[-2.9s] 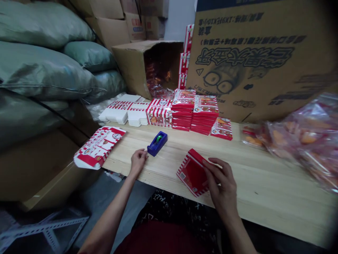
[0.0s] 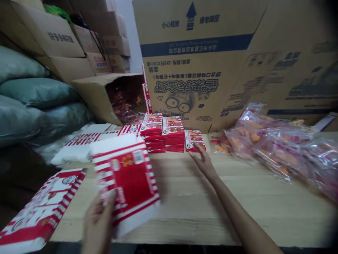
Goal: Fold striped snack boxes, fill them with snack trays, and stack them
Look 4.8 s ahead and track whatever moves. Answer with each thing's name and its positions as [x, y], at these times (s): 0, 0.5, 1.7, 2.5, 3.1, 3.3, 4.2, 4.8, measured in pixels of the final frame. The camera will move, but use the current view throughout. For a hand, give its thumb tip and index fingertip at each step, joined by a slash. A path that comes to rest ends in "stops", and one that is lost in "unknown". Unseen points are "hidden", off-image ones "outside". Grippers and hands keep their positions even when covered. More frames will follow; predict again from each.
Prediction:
red striped snack box: [127, 182] [178, 236] [180, 253] outside outside outside outside outside
left hand: [128, 194]/[126, 187] [167, 209]/[164, 202] [173, 245]/[175, 234] [163, 216]/[165, 210] [160, 216]/[162, 208] [161, 221]/[165, 223] [166, 214]/[170, 207] [168, 231]/[175, 226]
right hand: [191, 154]/[190, 146] [183, 236]/[178, 222] outside/[188, 223] [184, 252]/[185, 224] [197, 237]/[194, 203] [197, 236]/[190, 216] [191, 221]/[187, 206] [193, 232]/[188, 230]

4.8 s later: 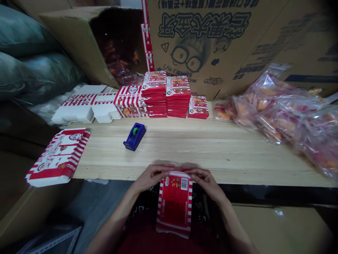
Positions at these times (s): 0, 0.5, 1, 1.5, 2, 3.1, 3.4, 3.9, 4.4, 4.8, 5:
red striped snack box: [175, 201] [176, 196] [177, 202] [177, 202] [184, 196] [174, 154] [173, 149] [173, 150] [171, 161] [171, 156] [171, 156]
left hand: [170, 172]/[175, 169] [172, 165]/[177, 164] [169, 178]/[179, 166] [168, 178]/[174, 173] [139, 149]/[135, 142] [123, 142]/[122, 148] [160, 146]/[156, 141] [172, 146]/[161, 134] [164, 151]/[167, 150] [162, 147]/[160, 140] [157, 147]/[154, 138]
right hand: [190, 173]/[185, 172] [185, 167]/[179, 165] [189, 177]/[181, 169] [184, 179]/[179, 173] [194, 174]/[190, 170] [187, 149]/[185, 142] [180, 156]/[173, 149] [186, 156]/[179, 147] [193, 155]/[191, 151] [207, 142]/[211, 137] [234, 116]/[241, 111]

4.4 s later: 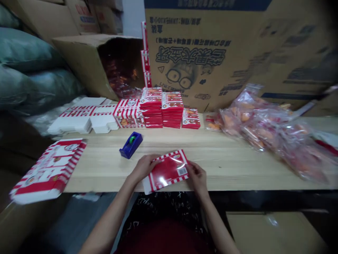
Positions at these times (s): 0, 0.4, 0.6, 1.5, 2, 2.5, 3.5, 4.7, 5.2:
red striped snack box: [166, 171] [166, 166] [166, 166] [172, 165] [181, 161] [165, 166] [167, 173] [169, 162] [168, 161]
clear wrapped snack tray: hidden [231, 119] [233, 117] [221, 148] [146, 165] [106, 177] [135, 177] [169, 155] [167, 156]
left hand: [159, 161]/[162, 160] [157, 157]/[156, 150] [153, 157]/[150, 148] [167, 154]/[162, 140] [138, 172]/[140, 166] [101, 185]/[101, 179] [144, 173]/[144, 168] [157, 154]/[163, 149] [161, 156]/[162, 153]
right hand: [186, 163]/[185, 160] [199, 151]/[202, 146] [220, 127]/[226, 123] [249, 151]/[241, 149] [181, 167]/[175, 162] [166, 181]/[153, 155] [166, 185]/[156, 161] [184, 153]/[179, 152] [179, 154]/[180, 155]

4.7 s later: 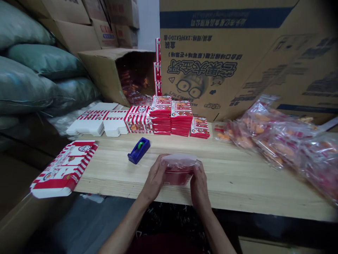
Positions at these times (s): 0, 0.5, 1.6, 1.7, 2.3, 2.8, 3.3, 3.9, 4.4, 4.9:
red striped snack box: [178, 171] [177, 170] [177, 219] [176, 226] [179, 223] [179, 225] [179, 221] [180, 228] [180, 226] [186, 180]
clear wrapped snack tray: [180, 165] [177, 166] [178, 192] [177, 197] hidden hidden hidden hidden hidden hidden
left hand: [167, 162]/[172, 157] [171, 164]/[171, 161] [169, 189]/[173, 184] [170, 195]/[173, 188] [169, 193]/[174, 192] [176, 194]/[179, 194] [178, 189]/[180, 189] [175, 203]/[185, 192] [171, 194]/[176, 189] [136, 150]/[134, 150]
right hand: [194, 164]/[188, 162] [188, 164]/[190, 165] [193, 190]/[187, 186] [191, 194]/[187, 192] [193, 197]/[187, 194] [188, 196]/[184, 197] [184, 191]/[180, 188] [190, 205]/[182, 192] [186, 201]/[179, 194] [200, 174]/[195, 166]

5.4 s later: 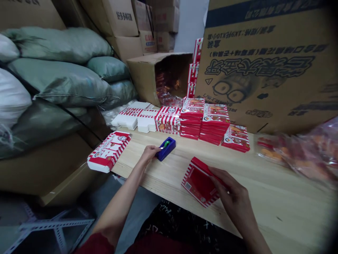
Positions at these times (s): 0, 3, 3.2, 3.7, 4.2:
red striped snack box: [203, 182] [242, 133] stops
red striped snack box: [110, 150] [173, 163] [199, 190] [205, 203] [211, 201]
left hand: [161, 146]/[160, 146] [172, 166]/[172, 162] [189, 179]/[187, 165] [200, 184]/[197, 177] [205, 206]/[199, 182]
right hand: [214, 179]/[208, 170] [214, 181]/[208, 169] [213, 199]/[205, 187] [217, 207]/[209, 194] [219, 202]/[213, 194]

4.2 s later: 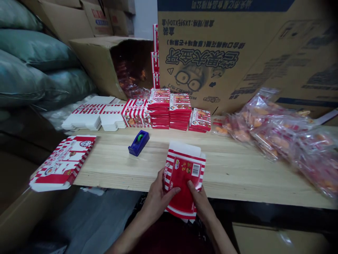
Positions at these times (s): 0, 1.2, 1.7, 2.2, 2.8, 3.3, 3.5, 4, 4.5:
red striped snack box: [183, 181] [174, 207] [174, 209] [176, 210] [176, 214] [178, 211] [177, 212] [179, 216] [185, 194]
left hand: [177, 186]/[171, 168] [165, 174]/[164, 169] [164, 177]/[164, 181] [171, 174]/[171, 168] [170, 182]/[175, 178] [177, 179]/[179, 178] [175, 179]/[179, 179] [171, 192]/[180, 183] [141, 150]/[138, 145]
right hand: [188, 179]/[184, 175] [189, 196]/[180, 187] [188, 182]/[185, 180] [189, 179]/[184, 169] [190, 185]/[185, 181] [186, 180]/[181, 176] [185, 180]/[180, 178] [190, 192]/[184, 185] [201, 172]/[198, 168]

